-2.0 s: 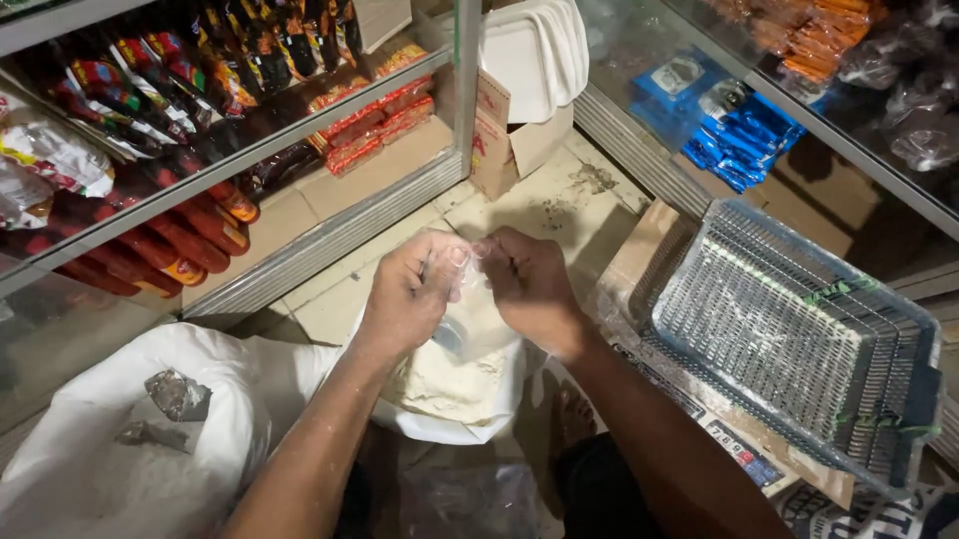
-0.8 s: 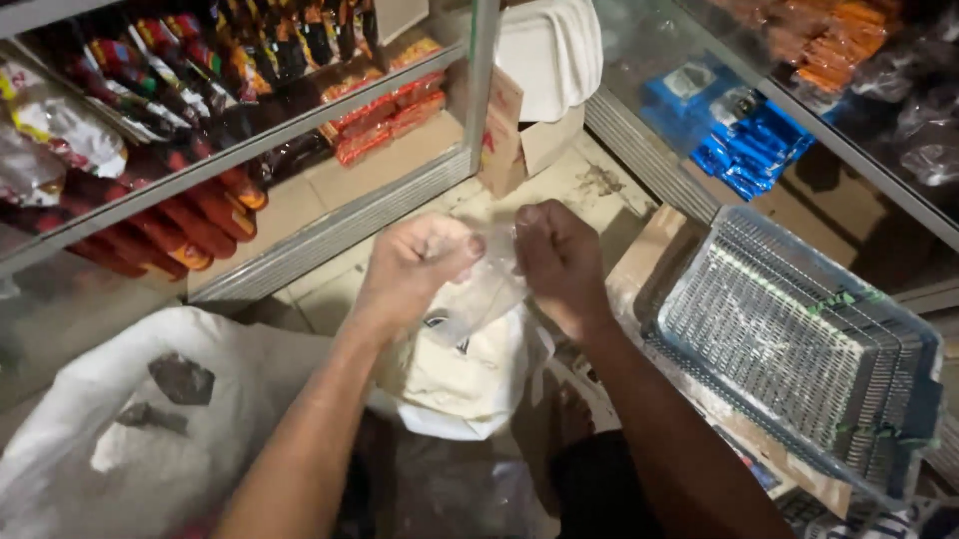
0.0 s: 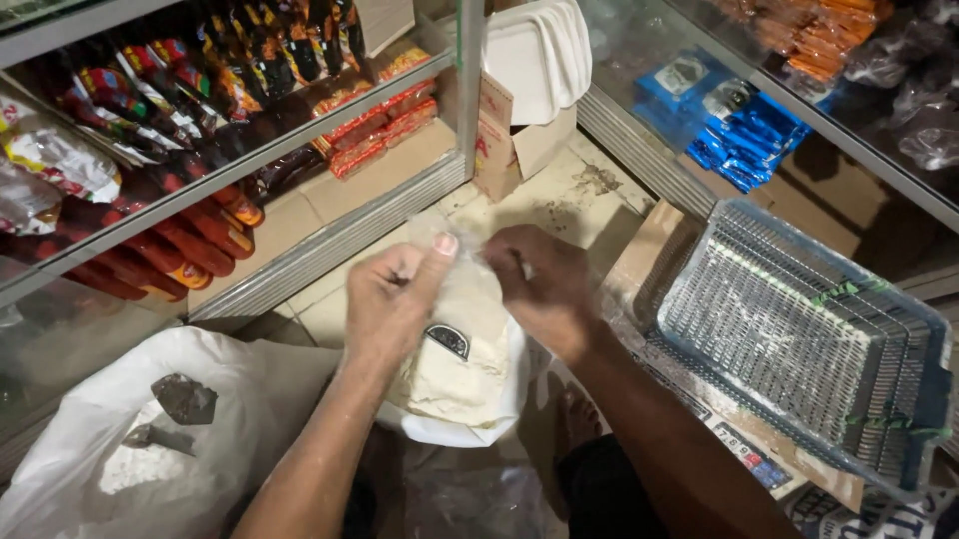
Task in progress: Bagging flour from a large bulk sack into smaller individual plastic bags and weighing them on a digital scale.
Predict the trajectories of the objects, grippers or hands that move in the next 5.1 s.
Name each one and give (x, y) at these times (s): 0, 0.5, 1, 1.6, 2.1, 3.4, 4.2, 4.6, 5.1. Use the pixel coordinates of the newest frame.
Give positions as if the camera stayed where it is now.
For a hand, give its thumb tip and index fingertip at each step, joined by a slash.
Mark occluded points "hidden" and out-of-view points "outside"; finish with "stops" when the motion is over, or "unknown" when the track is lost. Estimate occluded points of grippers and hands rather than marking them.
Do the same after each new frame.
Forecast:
small clear plastic bag: (454, 262) (421, 241) (458, 277) (443, 253) (463, 255) (474, 230) (471, 242) (465, 239) (460, 253)
left hand: (446, 241)/(434, 286) (461, 260)/(450, 264) (464, 273)/(450, 274) (450, 257)/(396, 210) (456, 255)/(458, 255) (459, 253)/(454, 246) (449, 250)/(443, 255) (438, 225)/(434, 213) (422, 210)/(447, 226)
right hand: (495, 244)/(492, 250) (461, 279)/(466, 272) (486, 259)/(474, 254) (490, 252)/(480, 252) (482, 246)/(477, 229) (493, 262)/(470, 226) (503, 238)/(502, 222) (494, 236)/(495, 218) (499, 231)/(513, 258)

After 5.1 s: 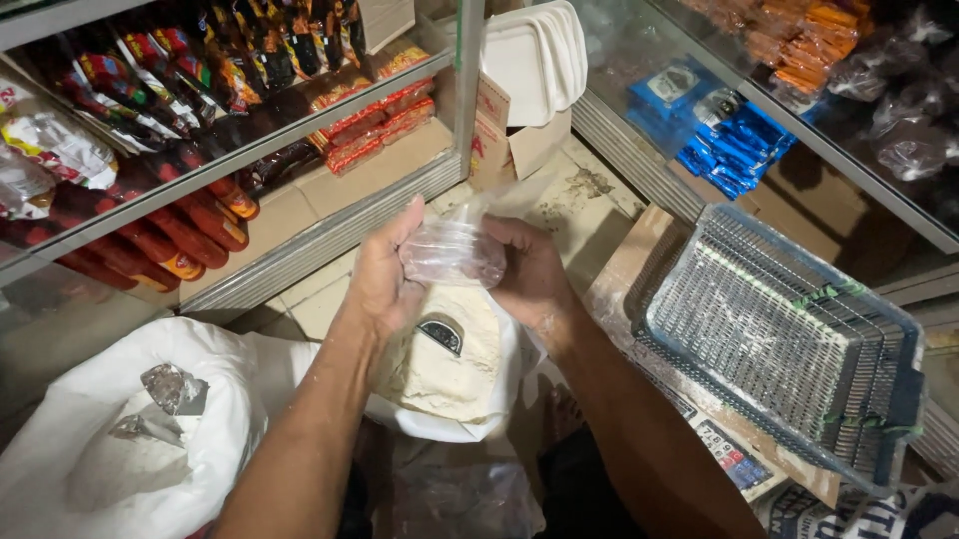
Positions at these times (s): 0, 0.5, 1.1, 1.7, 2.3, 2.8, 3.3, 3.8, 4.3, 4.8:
small clear plastic bag: (454, 247) (460, 228) (444, 235) (435, 234) (421, 234) (441, 269) (368, 249) (342, 244) (349, 252) (364, 256)
metal flour scoop: (441, 337) (441, 337) (441, 337) (441, 337) (441, 337) (441, 337) (436, 323) (449, 287) (442, 327) (429, 368)
left hand: (417, 203)/(441, 220) (509, 266)/(478, 250) (413, 230)/(403, 225) (426, 255)/(403, 227) (415, 248)/(396, 236) (445, 280)/(441, 249) (336, 242)/(349, 223) (303, 238)/(315, 237) (321, 247)/(327, 242) (344, 249)/(342, 250)
right hand: (493, 225)/(506, 253) (500, 232)/(503, 230) (467, 244)/(475, 253) (473, 242)/(478, 247) (440, 269)/(423, 267) (467, 309)/(464, 275) (447, 325)/(449, 294) (446, 301)/(449, 289) (466, 346)/(456, 326) (447, 381)/(435, 363)

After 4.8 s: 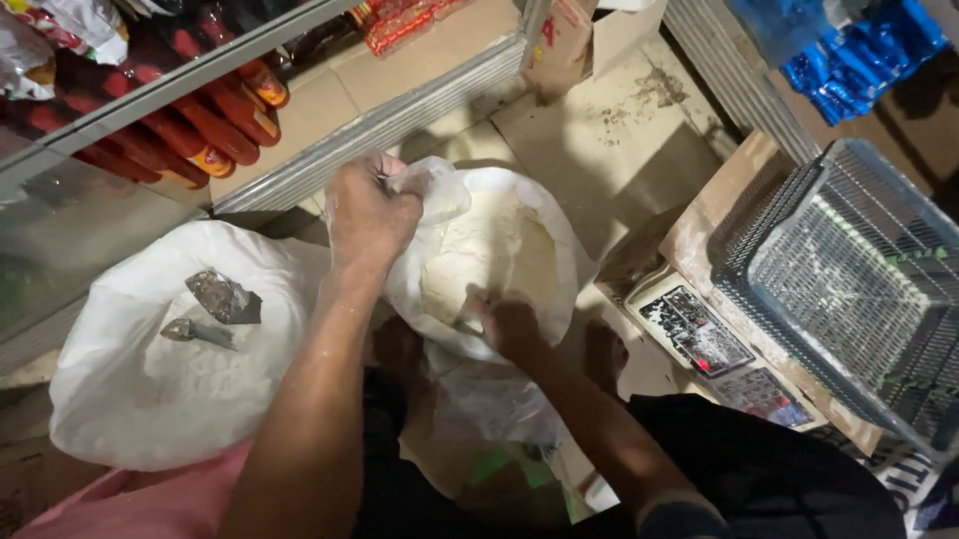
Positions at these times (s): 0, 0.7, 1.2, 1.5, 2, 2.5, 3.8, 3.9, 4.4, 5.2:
small clear plastic bag: (432, 195) (443, 200) (441, 196) (446, 199) (457, 208) (451, 215) (499, 224) (508, 230) (529, 245) (521, 250)
metal flour scoop: (475, 311) (459, 290) (508, 310) (522, 243) (496, 264) (552, 263) (585, 239) (581, 235) (546, 222) (569, 233)
left hand: (408, 183)/(405, 184) (414, 185)/(412, 193) (413, 181)/(414, 193) (414, 181)/(413, 191) (428, 182)/(422, 198) (428, 184)/(421, 203) (479, 197)/(464, 212) (492, 202)/(480, 216) (512, 223)/(513, 231) (496, 248)/(493, 238)
right hand: (489, 322)/(477, 303) (466, 276)/(475, 280) (522, 313)/(518, 290) (530, 256)/(534, 238) (518, 267)/(517, 249) (560, 265)/(566, 247) (617, 253)/(637, 220) (621, 247)/(627, 212) (555, 240)/(568, 209) (601, 233)/(610, 200)

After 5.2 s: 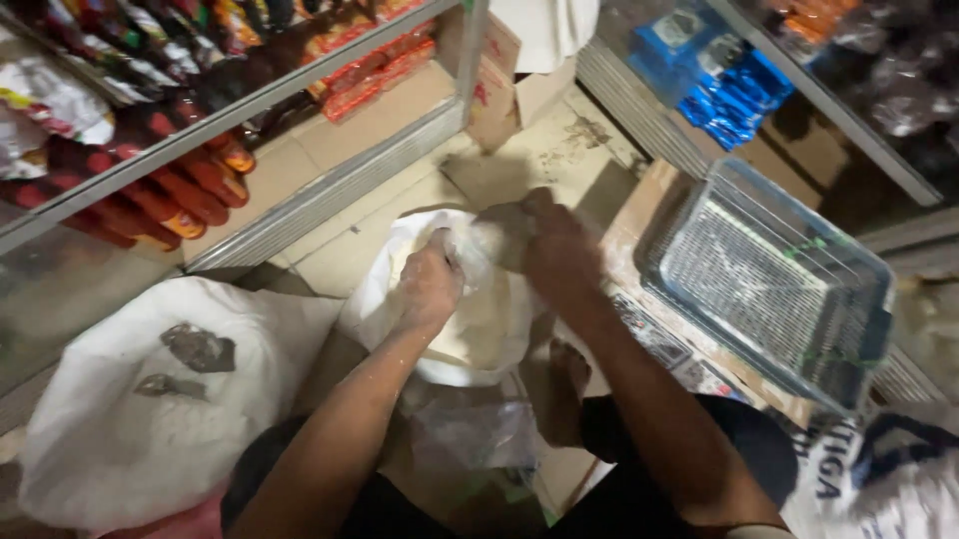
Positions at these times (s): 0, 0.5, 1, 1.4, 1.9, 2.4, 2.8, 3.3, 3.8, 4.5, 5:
small clear plastic bag: (469, 258) (425, 254) (418, 238) (417, 246) (421, 241) (430, 250) (445, 246) (465, 249) (445, 251) (432, 253) (425, 249)
metal flour scoop: (505, 234) (488, 259) (469, 273) (476, 284) (476, 291) (498, 270) (482, 244) (476, 229) (464, 239) (482, 306) (454, 311)
left hand: (447, 257)/(444, 250) (397, 233)/(396, 247) (393, 213)/(395, 232) (388, 214)/(389, 227) (393, 215)/(398, 227) (411, 223)/(406, 240) (438, 234)/(434, 246) (445, 244)/(449, 250) (426, 254)/(427, 264) (401, 242)/(408, 259) (400, 223)/(396, 245)
right hand: (531, 231)/(534, 203) (502, 259)/(498, 240) (468, 280)/(469, 271) (484, 304)/(482, 287) (465, 293)/(475, 283) (520, 262)/(526, 254) (503, 252)/(522, 211) (501, 246)/(491, 213) (490, 245)/(487, 219) (484, 320)/(490, 293) (452, 316)/(460, 300)

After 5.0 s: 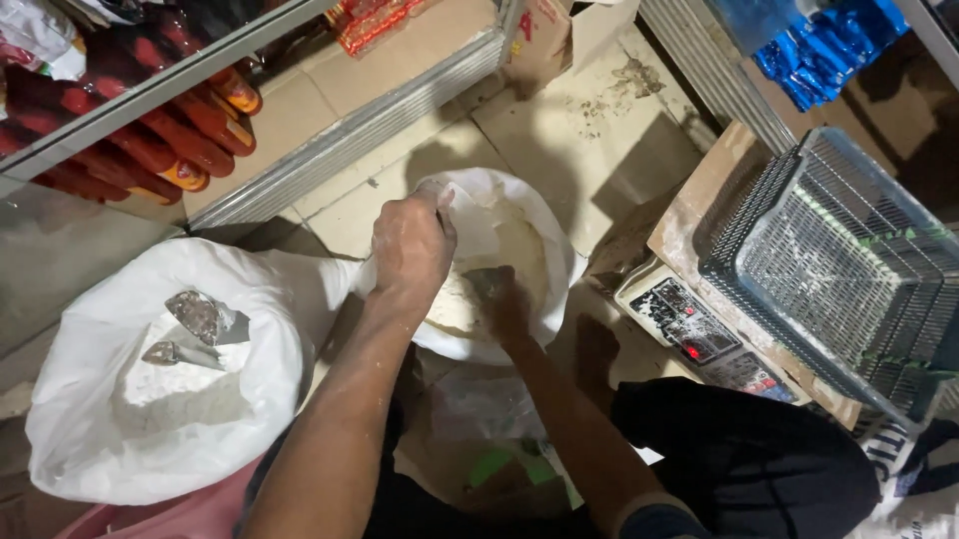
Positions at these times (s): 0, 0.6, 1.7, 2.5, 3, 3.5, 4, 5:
small clear plastic bag: (469, 225) (461, 219) (456, 216) (467, 226) (499, 238) (505, 241) (472, 234) (451, 208)
metal flour scoop: (485, 284) (523, 248) (490, 279) (547, 258) (522, 232) (519, 220) (565, 194) (481, 250)
left hand: (443, 193)/(437, 218) (436, 178)/(433, 209) (428, 177)/(425, 210) (439, 191)/(435, 218) (487, 219)/(488, 243) (495, 230)/(491, 245) (440, 199)/(443, 220) (417, 177)/(428, 202)
right hand: (483, 289)/(493, 273) (533, 272)/(532, 245) (497, 288)/(499, 280) (582, 272)/(590, 240) (552, 254)/(549, 202) (541, 232)/(535, 210) (602, 206)/(598, 169) (484, 269)/(485, 246)

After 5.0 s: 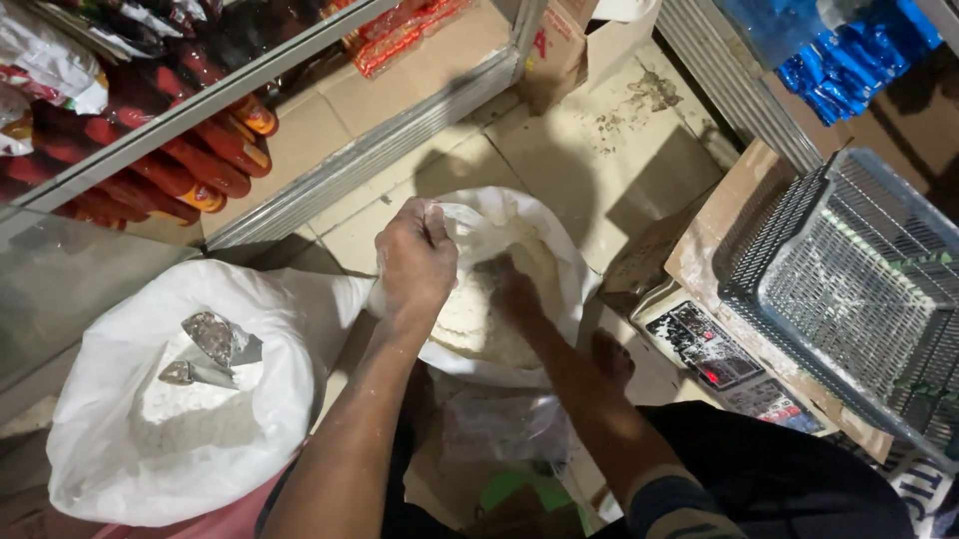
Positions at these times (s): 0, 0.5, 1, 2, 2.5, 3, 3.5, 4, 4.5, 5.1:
small clear plastic bag: (466, 240) (469, 246) (490, 258) (516, 263) (499, 256) (491, 248) (480, 250) (481, 255) (489, 260) (500, 257)
metal flour scoop: (494, 269) (514, 300) (579, 265) (530, 239) (584, 223) (530, 291) (516, 316) (542, 307) (550, 256) (552, 248)
left hand: (433, 209)/(444, 233) (440, 214)/(446, 230) (464, 222)/(464, 242) (495, 248)/(499, 250) (467, 234)/(469, 240) (456, 230)/(469, 243) (452, 222)/(466, 235) (455, 225)/(460, 239) (472, 242)/(470, 255) (463, 242)/(465, 251)
right hand: (498, 288)/(498, 265) (530, 296)/(541, 275) (605, 279)/(600, 251) (546, 250)/(553, 219) (622, 238)/(624, 200) (542, 303)/(549, 276) (530, 321)/(538, 296) (572, 310)/(577, 286) (581, 254)/(594, 216) (585, 251)/(578, 221)

